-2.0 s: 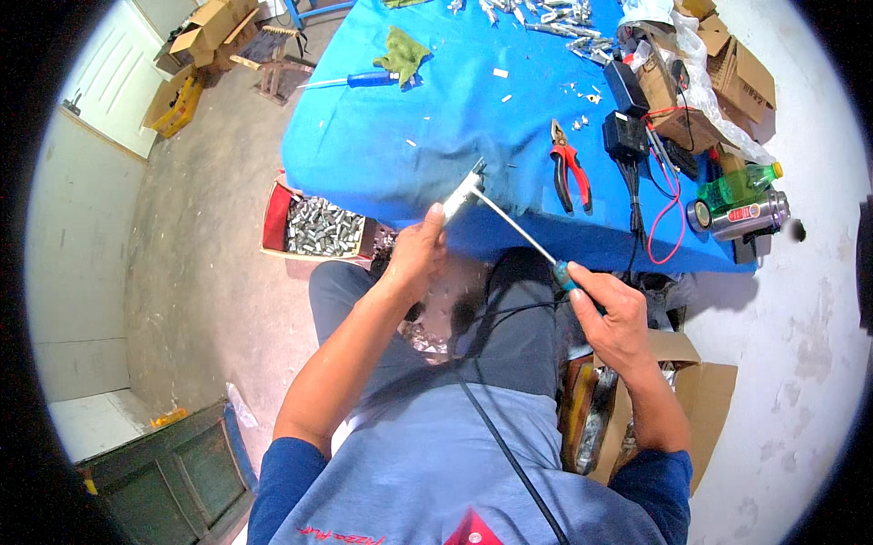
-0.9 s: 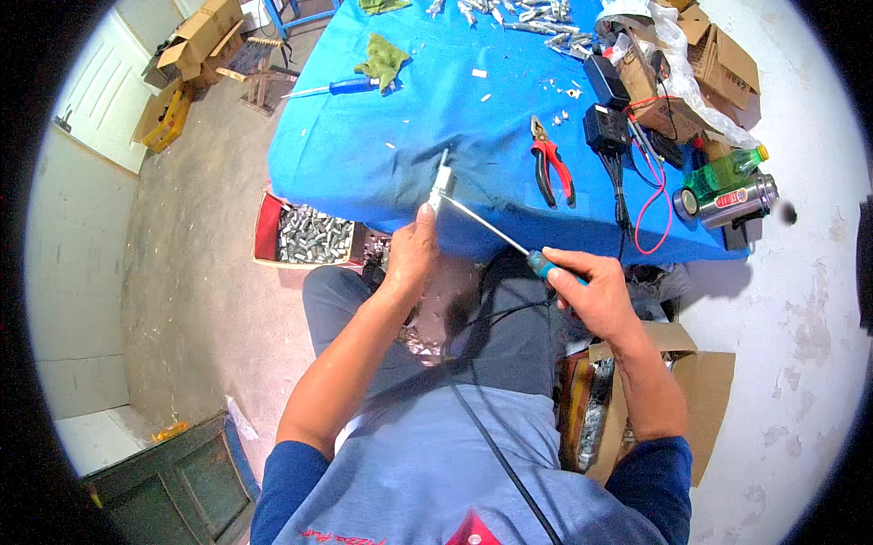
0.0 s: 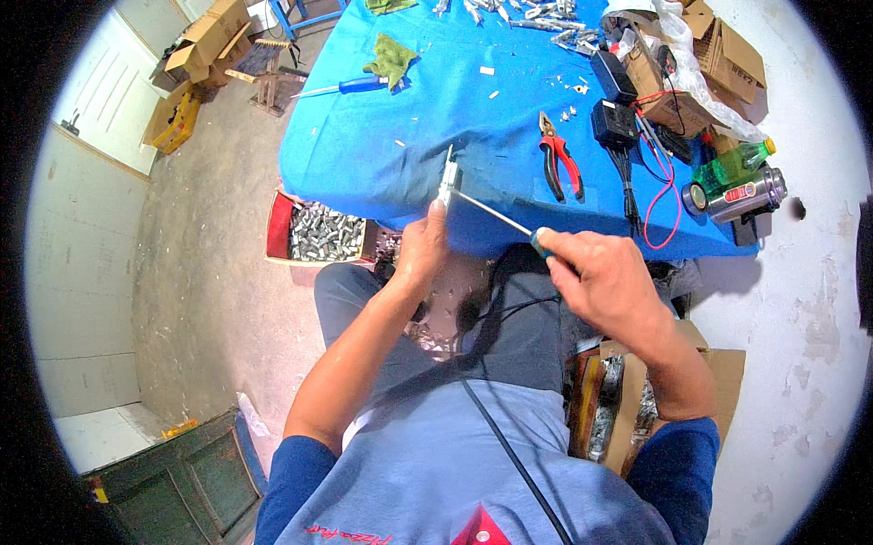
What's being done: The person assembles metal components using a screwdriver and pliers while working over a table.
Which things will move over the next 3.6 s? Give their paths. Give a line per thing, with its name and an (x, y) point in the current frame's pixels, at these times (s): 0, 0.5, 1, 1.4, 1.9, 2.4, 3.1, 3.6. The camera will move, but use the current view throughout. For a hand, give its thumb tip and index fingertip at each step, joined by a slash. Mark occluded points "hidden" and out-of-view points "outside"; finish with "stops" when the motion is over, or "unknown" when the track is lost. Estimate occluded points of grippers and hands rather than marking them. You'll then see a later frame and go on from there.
teal-handled screwdriver: (525, 230) (526, 228) (528, 221) (537, 207) (532, 216) (536, 204) (532, 207) (529, 220)
left hand: (438, 202)/(440, 239) (434, 193)/(433, 230) (445, 188)/(448, 227) stops
right hand: (555, 264)/(547, 236) (560, 258)/(552, 236) (563, 254)/(552, 230) (577, 228)/(564, 209) (563, 247)/(554, 220) (571, 232)/(561, 208) (570, 229)/(557, 206) (555, 254)/(547, 227)

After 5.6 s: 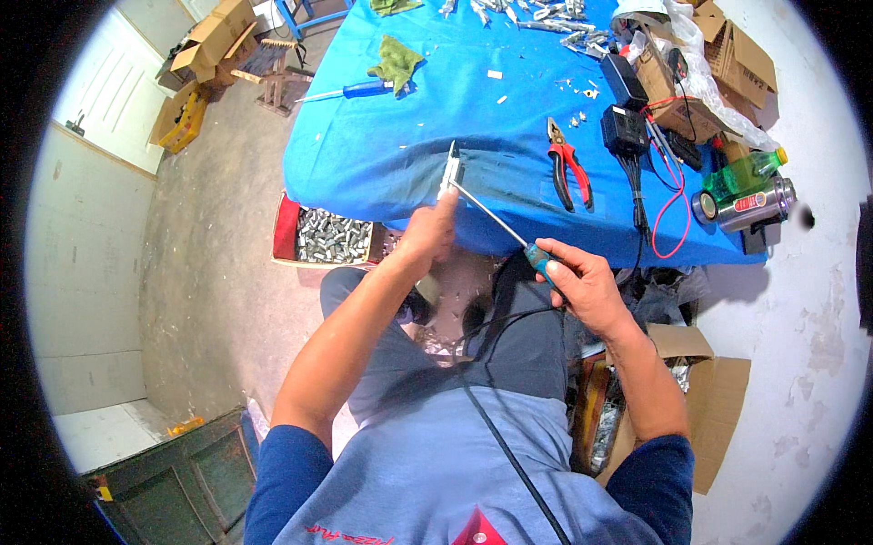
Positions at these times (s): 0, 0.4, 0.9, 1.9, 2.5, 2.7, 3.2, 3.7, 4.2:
teal-handled screwdriver: (520, 241) (516, 240) (532, 238) (521, 237) (521, 235) (525, 238) (532, 246) (546, 214) (466, 174)
long silver metal component: (449, 180) (445, 178) (445, 187) (446, 183) (446, 183) (446, 186) (453, 190) (454, 195) (457, 211)
left hand: (453, 188)/(438, 226) (455, 191)/(446, 227) (453, 198)/(432, 233) (456, 196)/(438, 232) (456, 195)/(439, 228) (454, 199)/(439, 232) (457, 209)/(451, 243) (469, 213)/(460, 239) (486, 245)/(477, 261)
right hand: (548, 269)/(538, 245) (539, 272)/(534, 239) (562, 262)/(550, 244) (545, 263)/(539, 231) (552, 254)/(538, 238) (555, 256)/(541, 240) (564, 263)/(549, 249) (544, 252)/(545, 242) (464, 223)/(469, 206)

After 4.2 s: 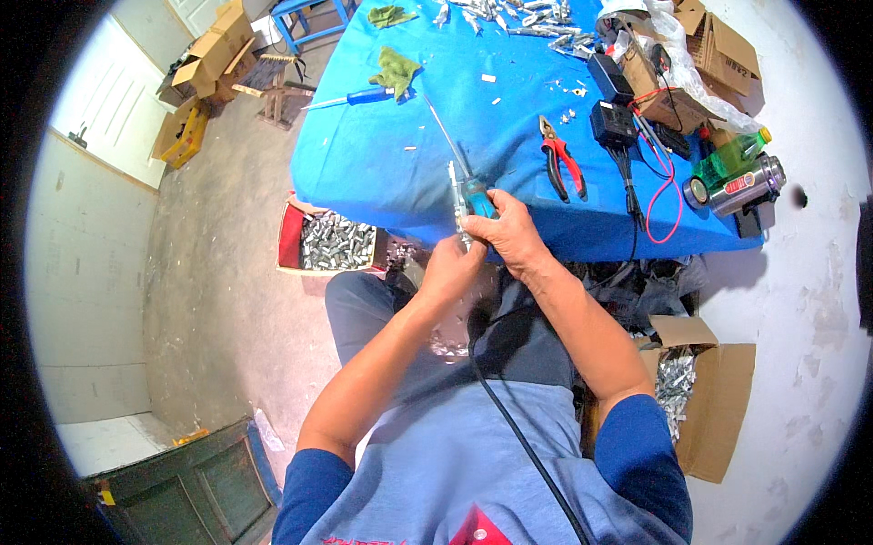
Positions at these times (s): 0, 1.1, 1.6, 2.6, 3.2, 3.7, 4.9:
teal-handled screwdriver: (465, 170) (423, 163) (539, 195) (531, 213) (534, 209) (534, 188) (523, 201)
long silver metal component: (458, 206) (460, 177) (462, 167) (461, 160) (460, 161) (456, 158) (449, 158)
left hand: (487, 236)/(479, 254) (429, 195)/(410, 197) (434, 192)/(419, 198) (442, 194)/(428, 198) (441, 194)/(427, 199) stops
right hand: (465, 216)/(469, 201) (474, 173)/(461, 170) (564, 219)/(557, 197) (560, 242)/(553, 214) (566, 237)/(556, 209) (567, 210)/(552, 186) (554, 226)/(543, 200)

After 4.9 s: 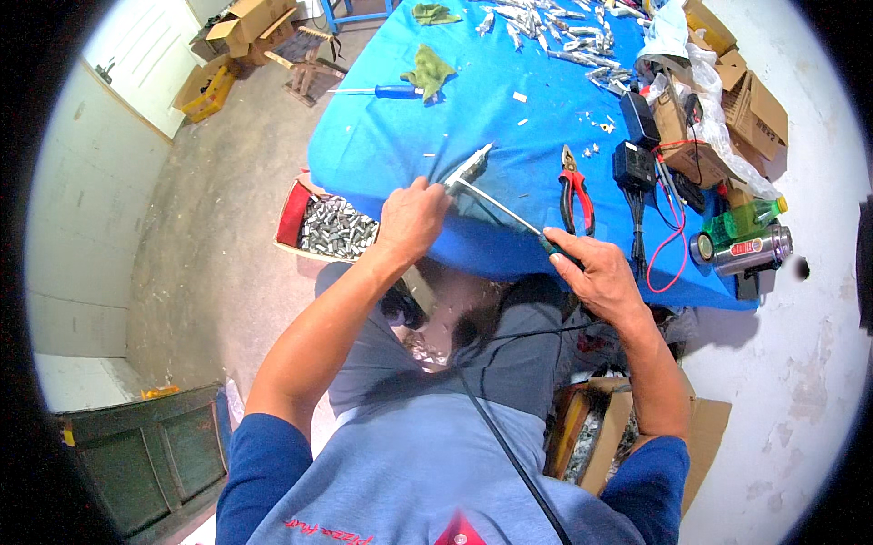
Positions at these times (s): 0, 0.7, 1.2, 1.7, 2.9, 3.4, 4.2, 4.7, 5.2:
teal-handled screwdriver: (531, 229) (526, 236) (557, 239) (479, 184) (507, 241) (511, 253) (500, 269) (520, 260) (547, 243)
long silver metal component: (465, 170) (461, 166) (458, 182) (458, 217) (459, 275) (462, 277) (441, 279) (454, 293) (481, 252)
left hand: (445, 201)/(433, 203) (447, 197)/(433, 202) (439, 208)/(423, 216) (456, 257)/(439, 264) (469, 293)/(470, 311) (472, 294)/(471, 313) (455, 279)/(473, 293) (399, 264)/(426, 300) (429, 258)/(443, 294)
right hand: (556, 259)/(551, 232) (553, 248)/(538, 240) (564, 275)/(568, 266) (453, 216)/(472, 222) (476, 282)/(479, 266) (482, 292)/(480, 277) (459, 318)/(470, 298) (487, 314)/(499, 302) (498, 281)/(512, 273)

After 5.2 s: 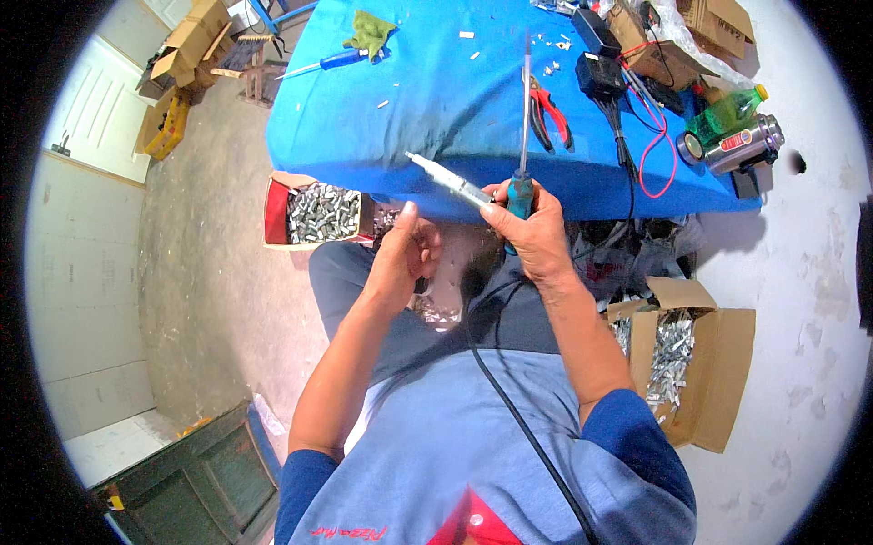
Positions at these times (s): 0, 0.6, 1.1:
teal-handled screwdriver: (524, 161) (504, 87) (463, 98)
long silver metal component: (458, 185) (449, 91) (434, 106)
left hand: (407, 204)/(430, 239) (418, 96)/(411, 115) (420, 112)/(410, 122)
right hand: (483, 210)/(496, 200) (454, 115)/(466, 116) (424, 129)/(430, 127)

